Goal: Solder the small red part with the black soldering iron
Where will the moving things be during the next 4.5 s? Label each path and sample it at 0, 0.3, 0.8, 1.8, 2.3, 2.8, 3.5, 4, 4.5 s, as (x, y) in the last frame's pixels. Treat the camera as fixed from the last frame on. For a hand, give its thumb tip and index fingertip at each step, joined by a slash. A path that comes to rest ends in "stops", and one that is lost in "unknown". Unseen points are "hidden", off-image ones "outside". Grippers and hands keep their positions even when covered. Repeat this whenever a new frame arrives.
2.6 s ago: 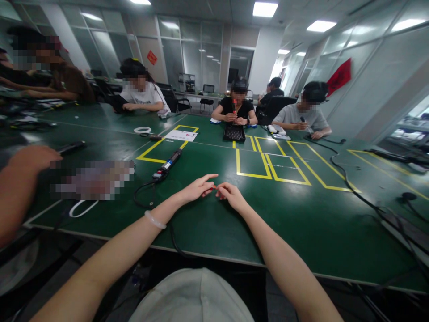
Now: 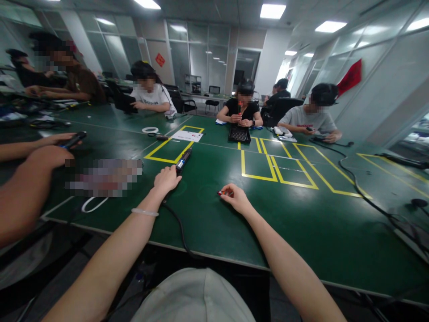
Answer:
black soldering iron: (180, 164) (196, 169) (222, 183) (225, 183) (201, 171) (171, 162) (175, 160) (171, 163) (171, 163)
small red part: (220, 192) (218, 191) (217, 195) hidden hidden hidden (172, 165) (193, 178) (218, 193)
left hand: (181, 176)/(175, 170) (194, 182)/(191, 173) (216, 198)/(218, 184) (219, 196)/(218, 186) (196, 182)/(194, 173) (171, 171)/(164, 166) (177, 167)/(175, 166) (220, 195)/(226, 189) (218, 194)/(223, 185)

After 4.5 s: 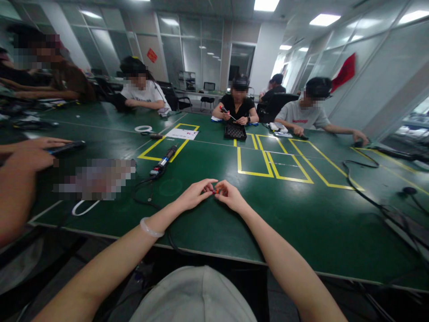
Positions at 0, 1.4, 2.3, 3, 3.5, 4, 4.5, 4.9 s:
black soldering iron: (164, 162) (175, 164) (218, 179) (220, 180) (218, 178) (182, 165) (169, 161) (173, 161)
left hand: (213, 193)/(218, 183) (175, 177)/(171, 167) (212, 196)/(215, 180) (214, 193)/(217, 179) (208, 191)/(215, 181) (178, 176)/(180, 167) (169, 172)/(165, 166) (182, 164)/(182, 165)
right hand: (216, 196)/(216, 190) (218, 194)/(217, 190) (214, 196)/(213, 195) (218, 192)/(212, 192) stops

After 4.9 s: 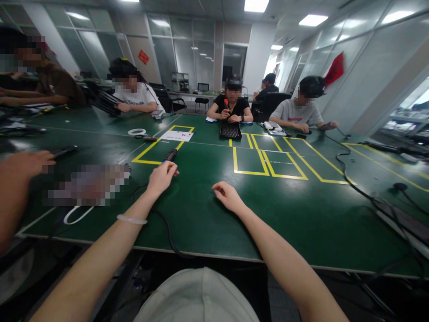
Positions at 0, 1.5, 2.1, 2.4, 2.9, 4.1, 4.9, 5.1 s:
black soldering iron: (169, 158) (169, 158) (169, 158) (166, 164) (169, 164) (217, 181) (213, 177) (197, 173)
left hand: (177, 167)/(177, 168) (215, 190)/(215, 186) (200, 179)/(202, 178) (164, 174)/(155, 170) (170, 178)/(163, 172) (216, 199)/(214, 185) (208, 190)/(206, 182) (194, 183)/(191, 176)

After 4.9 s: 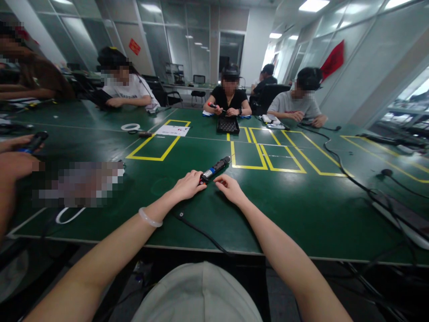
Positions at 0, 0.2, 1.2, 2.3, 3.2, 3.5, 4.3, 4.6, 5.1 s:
black soldering iron: (210, 173) (193, 168) (164, 159) (162, 160) (162, 160) (162, 158) (197, 169) (211, 176) (211, 176)
left hand: (206, 186)/(204, 177) (191, 179)/(188, 172) (164, 172)/(160, 165) (214, 185)/(218, 179) (190, 170)/(189, 162) (163, 169)/(156, 165) (196, 184)/(194, 171) (207, 192)/(209, 177) (208, 194)/(210, 177)
right hand: (217, 183)/(214, 183) (216, 184)/(214, 183) (216, 185)/(214, 185) (211, 185)/(213, 189) (214, 183)/(216, 182) (213, 185)/(214, 182) (212, 188)/(213, 184) (213, 191)/(214, 189) (211, 192)/(210, 190)

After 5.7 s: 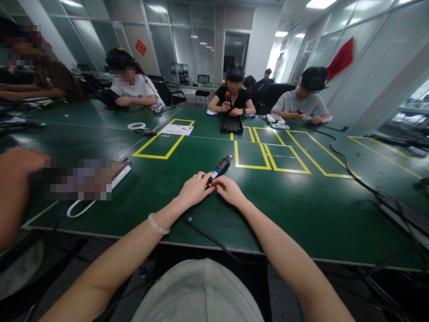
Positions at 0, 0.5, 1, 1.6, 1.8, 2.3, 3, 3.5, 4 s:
black soldering iron: (214, 174) (205, 166) (175, 157) stops
small red part: hidden hidden hidden hidden (184, 162) (197, 170) (217, 183) stops
left hand: (214, 188)/(214, 175) (202, 178)/(202, 166) (176, 165)/(171, 159) (176, 164)/(172, 165) (185, 163)/(185, 162) (221, 183)/(224, 178) (219, 185)/(217, 183) (217, 186)/(217, 183) (192, 167)/(190, 158)
right hand: (218, 187)/(212, 184) (220, 186)/(215, 179) (219, 186)/(214, 181) (218, 186)/(214, 182) (218, 186)/(214, 181) (217, 179)/(218, 184) (217, 180)/(220, 181) stops

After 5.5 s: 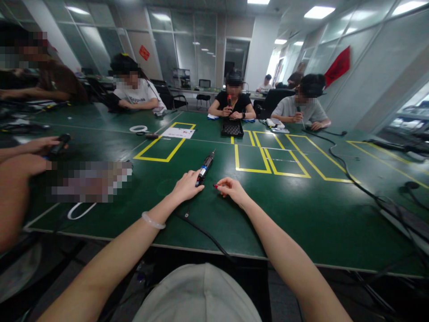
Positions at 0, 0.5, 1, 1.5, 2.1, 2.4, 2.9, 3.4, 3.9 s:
black soldering iron: (203, 170) (216, 177) (216, 178) (218, 176) (188, 162) (172, 157) (172, 155) (170, 159) (170, 159)
left hand: (203, 186)/(202, 172) (213, 195)/(215, 178) (214, 195)/(215, 178) (215, 191)/(215, 178) (189, 172)/(184, 163) (176, 166)/(170, 160) (175, 164)/(171, 162) (215, 180)/(219, 174) (220, 185)/(219, 183)

